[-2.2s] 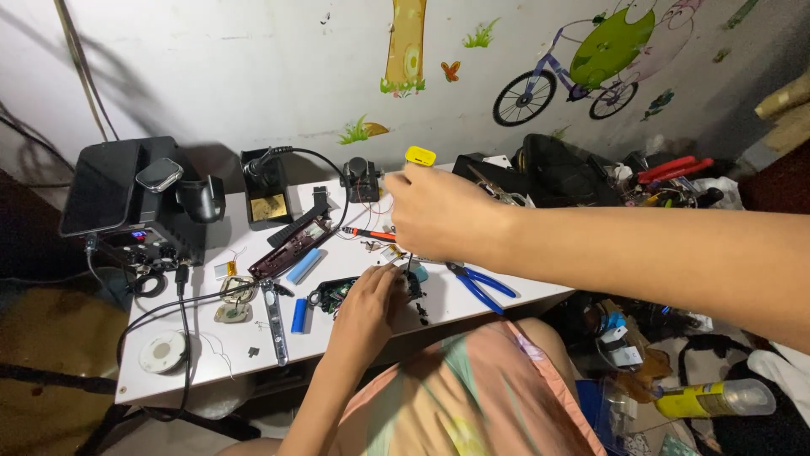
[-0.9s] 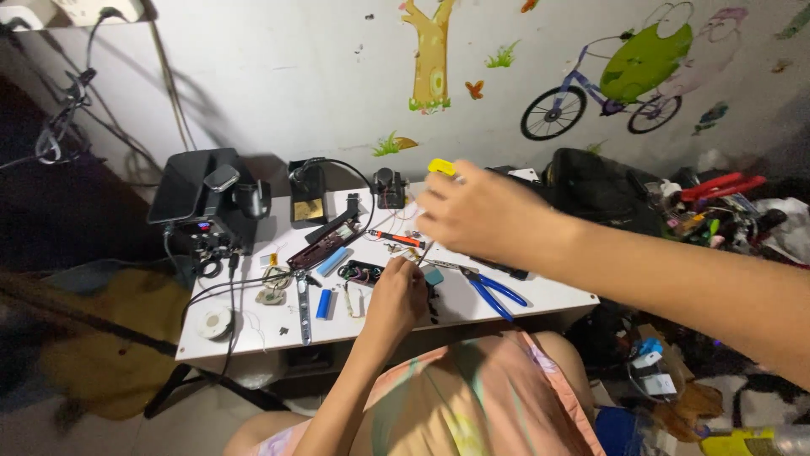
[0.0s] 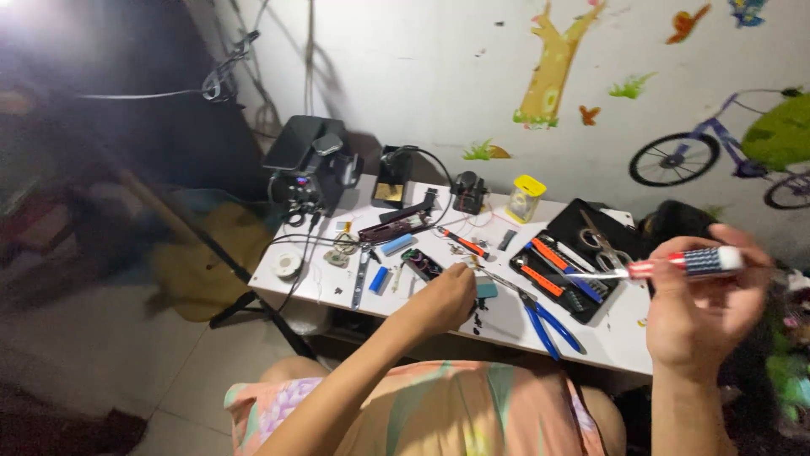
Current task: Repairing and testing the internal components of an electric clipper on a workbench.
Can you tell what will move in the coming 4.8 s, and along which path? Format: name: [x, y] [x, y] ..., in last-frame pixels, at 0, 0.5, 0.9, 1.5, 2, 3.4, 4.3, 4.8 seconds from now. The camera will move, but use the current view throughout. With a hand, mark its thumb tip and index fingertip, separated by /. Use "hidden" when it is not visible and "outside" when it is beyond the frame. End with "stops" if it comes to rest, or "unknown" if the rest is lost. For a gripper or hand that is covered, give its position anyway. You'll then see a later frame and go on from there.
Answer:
screwdriver with red, white and blue handle: [658, 267] [338, 243] [326, 218] [318, 219] [501, 232] [511, 230] [489, 240] [481, 250]
opened black electric clipper body: [427, 267] hidden hidden hidden [404, 279] [418, 269] [417, 270] [410, 273]
left hand: [467, 292]/[464, 298] [487, 289]/[487, 281] [486, 302]/[488, 286] [476, 310]/[478, 277] [462, 325]/[463, 309] [461, 318]/[460, 304] [449, 319]/[464, 298] [459, 309]/[463, 303]
right hand: [654, 261]/[711, 236] [353, 260]/[322, 250] [326, 236]/[308, 221] [322, 238]/[306, 221] [504, 208]/[514, 196] [524, 210]/[534, 200] [472, 242]/[471, 241] [489, 250]/[461, 241]

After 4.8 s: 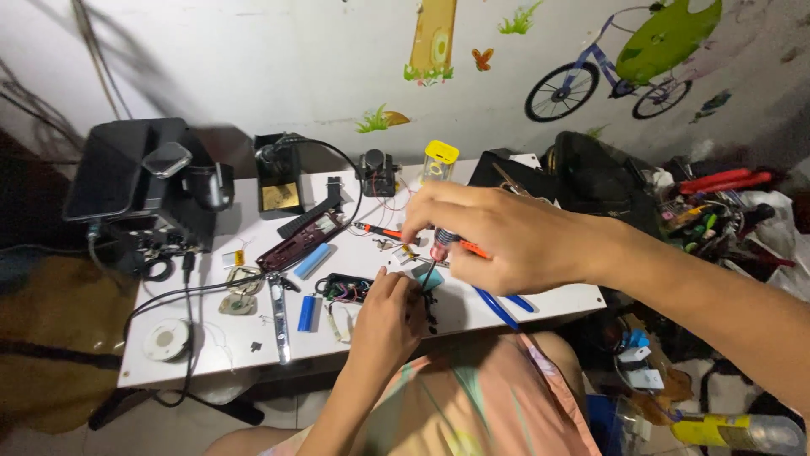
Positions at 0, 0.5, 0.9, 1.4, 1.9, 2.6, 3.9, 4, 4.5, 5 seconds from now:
screwdriver with red, white and blue handle: [440, 248] [483, 220] [549, 215] [522, 235] [469, 242] [467, 239] [424, 281] [420, 284] [421, 292] [414, 293]
opened black electric clipper body: [352, 290] [353, 292] [390, 295] [390, 295] [377, 280] [377, 282] [368, 287] [367, 289] [365, 288] [357, 292]
left hand: [412, 303]/[416, 295] [419, 297]/[416, 291] [372, 245]/[373, 242] [313, 224]/[327, 212] [423, 316]/[405, 278] [423, 315]/[405, 279] [411, 313]/[405, 281] stops
right hand: [451, 247]/[413, 244] [490, 205]/[473, 178] [570, 193]/[573, 164] [540, 209]/[534, 189] [479, 220]/[473, 205] [474, 217]/[470, 204] [403, 274]/[428, 255] [436, 273]/[435, 268] [458, 279]/[436, 263] [441, 263]/[450, 265]

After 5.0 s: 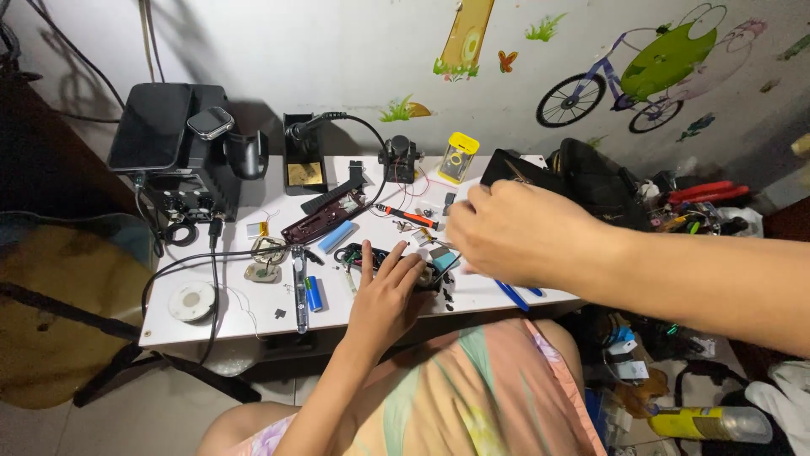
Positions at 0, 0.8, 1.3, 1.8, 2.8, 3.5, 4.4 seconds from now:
opened black electric clipper body: [385, 267] [387, 265] [387, 264] [384, 263] [380, 262] [365, 257] [371, 254]
left hand: [432, 294]/[426, 264] [436, 293]/[425, 264] [435, 293]/[423, 264] [433, 292]/[424, 262] [434, 297]/[433, 274] stops
right hand: [477, 237]/[484, 240] [464, 240]/[472, 236] [449, 248]/[458, 237] [451, 243]/[453, 234] [447, 256]/[454, 245] [465, 248]/[471, 246] [572, 247]/[561, 226]

